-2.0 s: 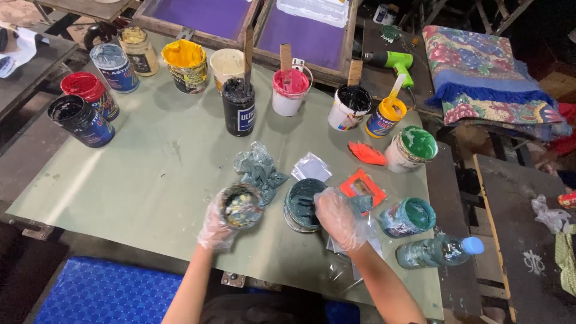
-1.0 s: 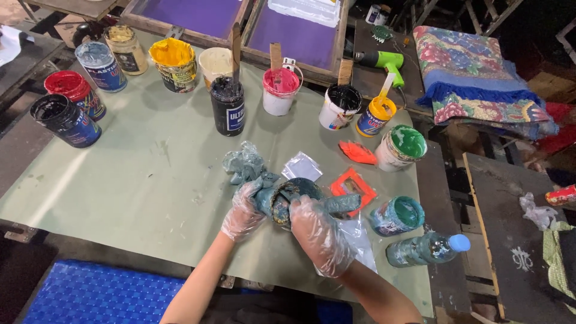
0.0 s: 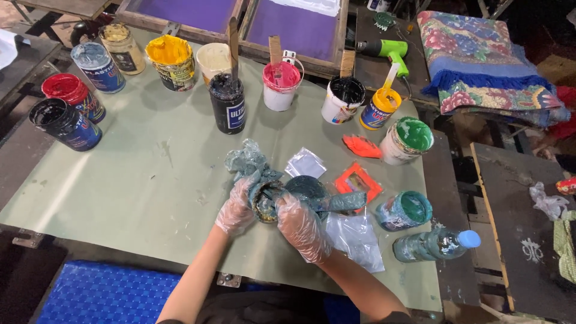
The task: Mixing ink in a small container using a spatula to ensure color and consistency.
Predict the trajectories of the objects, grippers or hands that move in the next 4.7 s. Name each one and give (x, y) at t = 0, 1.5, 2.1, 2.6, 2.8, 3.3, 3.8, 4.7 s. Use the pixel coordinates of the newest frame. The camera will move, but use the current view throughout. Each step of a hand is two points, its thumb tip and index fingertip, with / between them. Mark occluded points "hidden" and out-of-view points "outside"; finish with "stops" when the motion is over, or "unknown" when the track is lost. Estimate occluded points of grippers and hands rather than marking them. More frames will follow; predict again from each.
small ink-crusted teal cup: (266, 201) (266, 208) (270, 208) (268, 216) (266, 215) (264, 212) stops
narrow ink-coated spatula: (272, 194) hidden (280, 207) (278, 211) (277, 211) (279, 216) (274, 225) (283, 231)
left hand: (284, 199)/(275, 171) (273, 201)/(277, 190) (261, 217)/(267, 183) (248, 218)/(265, 189) (251, 218)/(264, 189) (258, 206)/(262, 190) (267, 209)/(263, 190) (260, 209)/(259, 210)
right hand: (280, 206)/(276, 200) (275, 207)/(281, 214) (286, 208)/(292, 202) (285, 218)/(286, 207) (289, 220)/(288, 207) (290, 231)/(291, 218) (279, 237)/(278, 224) (294, 244)/(288, 232)

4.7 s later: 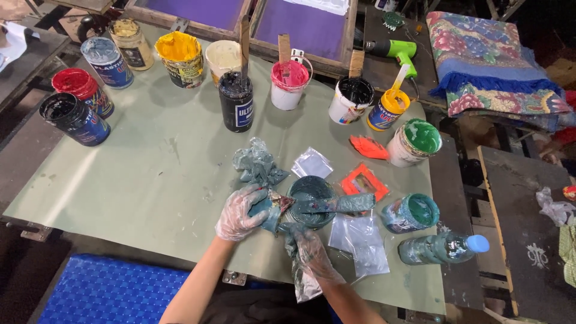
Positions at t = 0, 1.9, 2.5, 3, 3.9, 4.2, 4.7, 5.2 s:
small ink-crusted teal cup: (269, 211) (260, 203) stops
narrow ink-coated spatula: (289, 229) (331, 208) (321, 213) (322, 215) (321, 212) (322, 215) (318, 216) (317, 214)
left hand: (269, 207)/(269, 209) (260, 202)/(247, 181) (258, 199)/(244, 179) (261, 199)/(248, 179) stops
right hand: (300, 243)/(294, 231) (351, 227)/(342, 216) (334, 228)/(338, 235) (336, 235)/(334, 222) (338, 229)/(331, 220) (334, 231)/(330, 223) (332, 249)/(327, 230) (335, 238)/(326, 229)

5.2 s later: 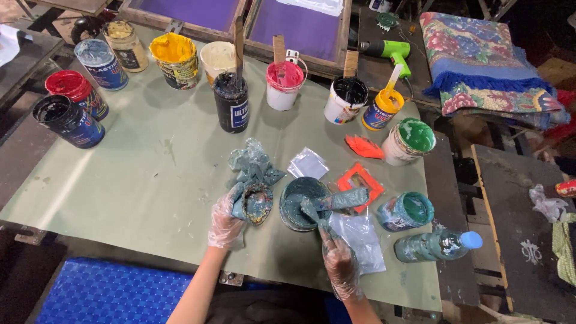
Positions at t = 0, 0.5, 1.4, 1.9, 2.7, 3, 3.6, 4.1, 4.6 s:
small ink-crusted teal cup: (254, 202) (253, 202) (251, 202) (249, 202) (241, 207) (240, 207) (262, 213) (267, 216) (269, 213)
narrow ink-coated spatula: (313, 213) (320, 212) (315, 211) (314, 213) (318, 212) (316, 212) (286, 216) stops
left hand: (258, 203)/(243, 181) (255, 203)/(243, 181) (253, 205)/(239, 183) (252, 203)/(240, 184) (244, 217)/(233, 201) (251, 214)/(235, 185) (266, 216)/(255, 190) (264, 215)/(265, 196) (262, 221)/(261, 210)
right hand: (331, 238)/(322, 228) (334, 235)/(330, 222) (338, 237)/(335, 232) (334, 237)/(324, 220) (336, 235)/(328, 218) (333, 228)/(328, 221) (311, 236)/(302, 222) (295, 231)/(298, 227) (293, 222)/(302, 231)

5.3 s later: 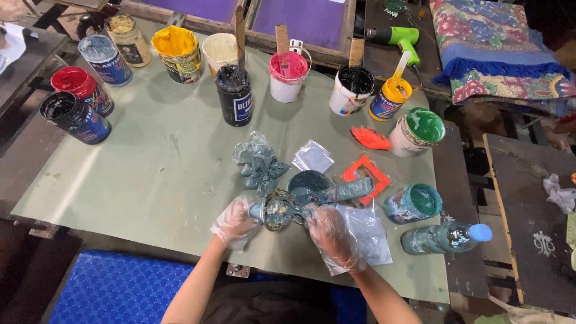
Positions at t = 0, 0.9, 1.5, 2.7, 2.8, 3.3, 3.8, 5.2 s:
small ink-crusted teal cup: (273, 210) (272, 200) (275, 173) (272, 175) (271, 175) (266, 178) (267, 179) (261, 175)
narrow ink-coated spatula: (295, 212) (294, 208) (301, 194) (329, 196) (326, 199) (320, 206) stops
left hand: (262, 224)/(257, 210) (255, 212)/(261, 202) (264, 171)/(275, 156) (271, 179)/(274, 159) (268, 180)/(271, 159) (259, 183)/(260, 162) (261, 185)/(258, 166) (252, 183)/(252, 177)
right hand: (304, 216)/(313, 212) (287, 209)/(287, 208) (325, 189)/(307, 192) (332, 202)/(339, 213) (330, 209)/(335, 211) (339, 221)/(325, 211) (337, 231)/(330, 214) (333, 229)/(328, 215)

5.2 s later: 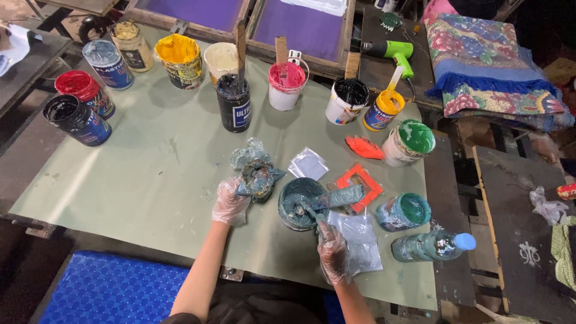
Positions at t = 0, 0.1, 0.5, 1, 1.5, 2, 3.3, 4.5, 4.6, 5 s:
small ink-crusted teal cup: (256, 180) (256, 180) (256, 181) (245, 180) (254, 179) (259, 191) (265, 209) (268, 206) stops
narrow ink-coated spatula: (312, 212) (313, 212) (312, 212) (313, 211) (320, 209) (302, 202) (282, 206) (286, 204) (289, 205) (282, 207)
left hand: (247, 187)/(248, 181) (249, 189)/(250, 181) (249, 192)/(245, 176) (250, 193)/(241, 182) (260, 190)/(259, 177) (250, 190)/(263, 185) (275, 219)/(270, 195) (276, 216)/(274, 189) (276, 216)/(274, 189) (274, 213)/(269, 187)
right hand: (325, 234)/(321, 220) (324, 234)/(322, 222) (327, 233)/(323, 222) (327, 233)/(323, 220) (348, 246)/(335, 214) (305, 210)/(307, 207) (290, 221)/(286, 209) (298, 220)/(302, 219) (303, 222)/(306, 221) (287, 218)/(292, 223)

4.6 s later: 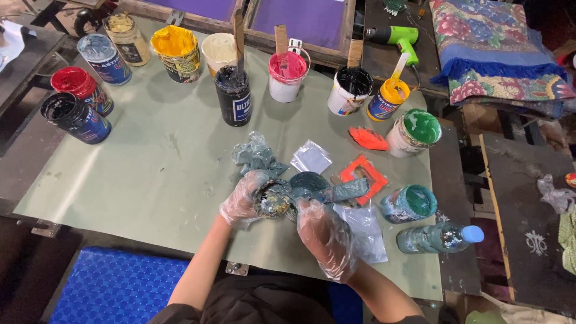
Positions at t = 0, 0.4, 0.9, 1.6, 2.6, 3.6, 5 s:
narrow ink-coated spatula: (291, 198) (284, 200) (291, 198) (291, 202) (303, 207) (293, 207) (296, 214)
left hand: (278, 210)/(275, 182) (276, 207)/(270, 180) (278, 205)/(270, 177) (277, 193)/(278, 185) (282, 193)/(283, 193) (283, 195)/(278, 178) (281, 201)/(282, 182)
right hand: (306, 215)/(308, 213) (289, 211)/(294, 215) (299, 208)/(303, 215) (300, 225)/(305, 224) (311, 216)/(322, 226) (288, 216)/(300, 217) (305, 230)/(305, 218)

